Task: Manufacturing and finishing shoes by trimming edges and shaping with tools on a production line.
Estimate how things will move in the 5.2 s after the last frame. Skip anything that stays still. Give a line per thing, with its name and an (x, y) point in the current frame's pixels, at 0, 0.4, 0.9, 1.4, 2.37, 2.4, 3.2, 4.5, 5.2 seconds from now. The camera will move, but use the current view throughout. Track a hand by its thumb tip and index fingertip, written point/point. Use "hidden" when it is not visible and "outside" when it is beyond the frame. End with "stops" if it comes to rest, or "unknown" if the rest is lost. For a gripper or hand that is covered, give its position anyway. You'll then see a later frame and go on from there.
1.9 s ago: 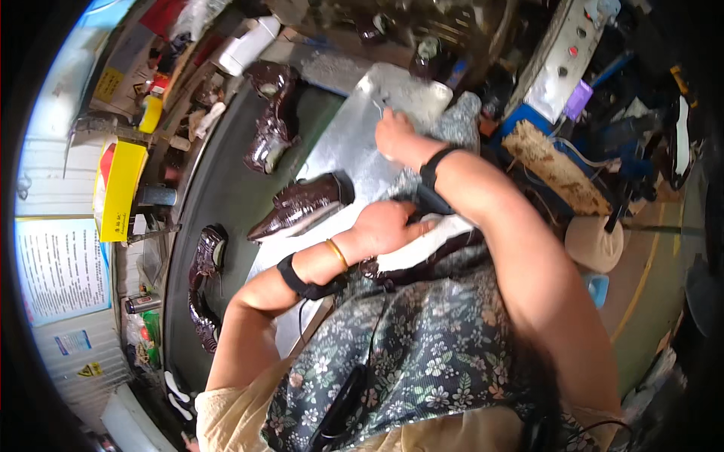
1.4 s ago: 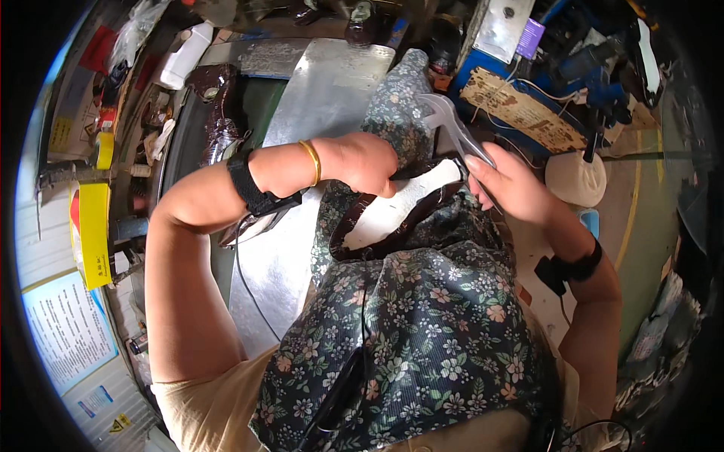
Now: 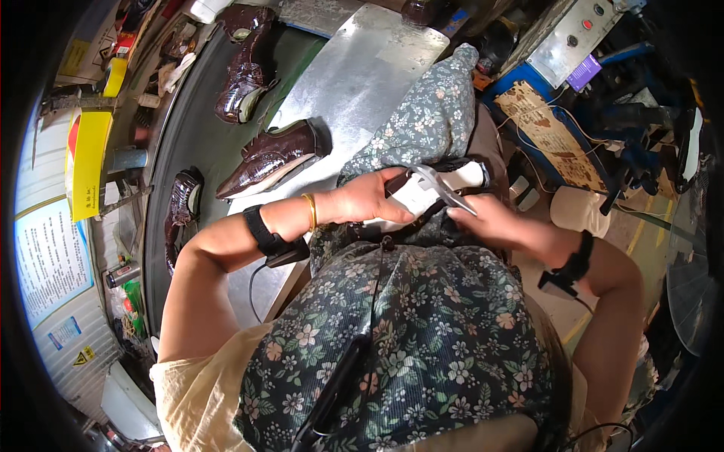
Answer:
metal lasting pliers: (443, 190) (443, 203) (475, 196) (442, 157) (377, 57) stops
glossy brown shoe with white insole: (424, 197) (417, 204) (423, 206) (405, 182) (350, 111) (350, 111) (350, 111) (311, 98) hidden
glossy brown shoe with white insole: (690, 147) (690, 147) (690, 147) (690, 147) (694, 136) (694, 137) (430, 155) outside outside
left hand: (414, 221)/(418, 184) (420, 184)/(426, 176) (439, 214)/(435, 176) (378, 214)/(387, 155) (426, 178)/(434, 167) (432, 178)/(439, 167) (437, 108)/(452, 119) (292, 82)/(292, 69) (377, 151)/(380, 134)
right hand: (451, 212)/(462, 216) (447, 221)/(457, 216) (474, 242)/(485, 237) (449, 190)/(451, 191) (673, 145)/(695, 148) (672, 146)/(694, 147) (469, 92)/(419, 79) (357, 42)/(356, 20) unknown

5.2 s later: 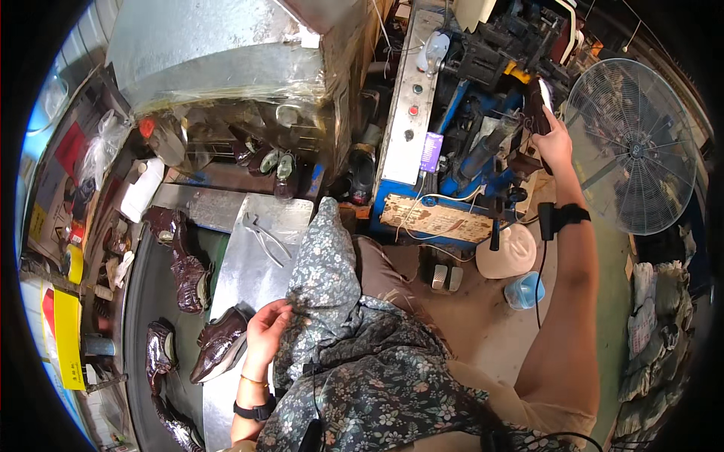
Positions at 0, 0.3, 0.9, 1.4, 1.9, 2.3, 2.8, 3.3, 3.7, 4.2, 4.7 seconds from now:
glossy brown shoe with white insole: (539, 107) (530, 113) (530, 96) (503, 77) (510, 109) (510, 109) (510, 109) (510, 109) (510, 109) (510, 109) hidden
glossy brown shoe with white insole: (190, 280) (190, 280) (191, 276) (197, 277) (315, 266) (332, 288) (343, 285) (342, 305) (343, 297) (322, 288) (314, 287)
left hand: (288, 315)/(286, 301) (316, 308)/(316, 293) (220, 274)/(207, 267) (193, 244)/(177, 237) (267, 276)/(268, 259) (297, 242)/(318, 249) (333, 256)/(317, 235) (322, 274)/(316, 257) (325, 263)/(321, 247) (284, 260)/(298, 260) (300, 290)/(287, 279)
right hand: (537, 137)/(543, 106) (513, 137)/(523, 107) (525, 115)/(528, 95) (521, 108)/(514, 91) (299, 211)/(300, 209) (327, 288)/(313, 264) (360, 279)/(355, 268) (345, 270)/(336, 291) (336, 269)/(341, 261) (320, 269)/(319, 260) (318, 287)/(321, 261)

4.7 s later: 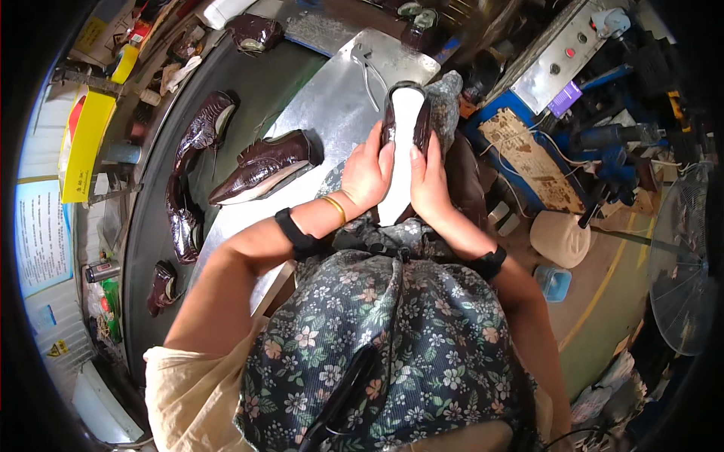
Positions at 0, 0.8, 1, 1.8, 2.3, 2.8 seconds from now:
glossy brown shoe with white insole: (404, 153) (394, 160) (373, 142) (678, 155) (669, 147) (680, 129)
left hand: (390, 147)/(378, 130) (392, 89)/(409, 99) (348, 91)/(366, 92) (406, 176)/(412, 162) (414, 181)/(420, 169) (434, 175)/(443, 168)
right hand: (413, 153)/(429, 129) (416, 87)/(411, 82) (377, 179)/(398, 129) (678, 164)/(686, 162) (650, 155)/(667, 149) (663, 124)/(669, 121)

